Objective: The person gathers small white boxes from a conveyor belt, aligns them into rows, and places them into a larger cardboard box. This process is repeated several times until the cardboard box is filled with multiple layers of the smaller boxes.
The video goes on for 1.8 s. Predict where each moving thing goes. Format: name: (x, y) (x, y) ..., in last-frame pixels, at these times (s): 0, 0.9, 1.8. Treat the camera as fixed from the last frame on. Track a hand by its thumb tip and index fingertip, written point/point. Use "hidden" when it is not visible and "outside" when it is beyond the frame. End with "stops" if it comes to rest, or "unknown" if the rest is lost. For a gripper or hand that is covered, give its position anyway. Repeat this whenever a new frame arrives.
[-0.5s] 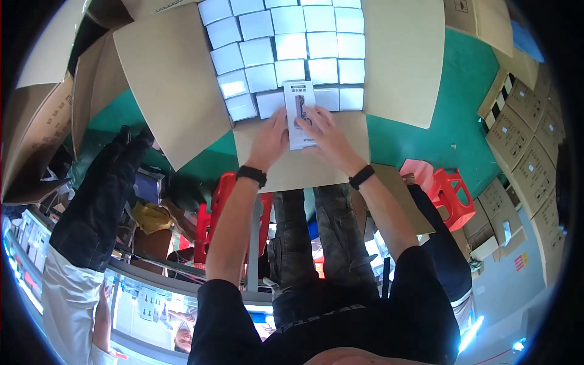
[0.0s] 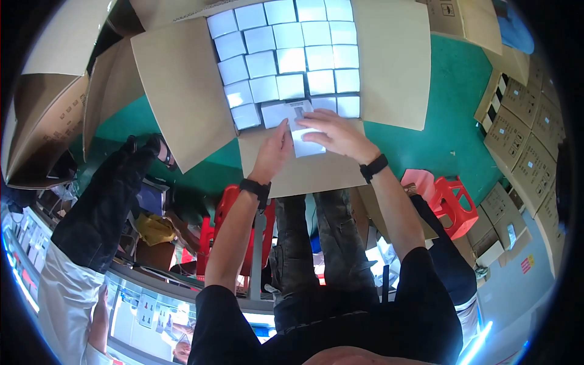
small white product box: (306, 130) (306, 132) (298, 113)
left hand: (288, 137)/(286, 123) (294, 140)/(293, 131) (187, 136)/(160, 134)
right hand: (306, 139)/(301, 121) (311, 151)/(306, 136) (375, 117)/(392, 102)

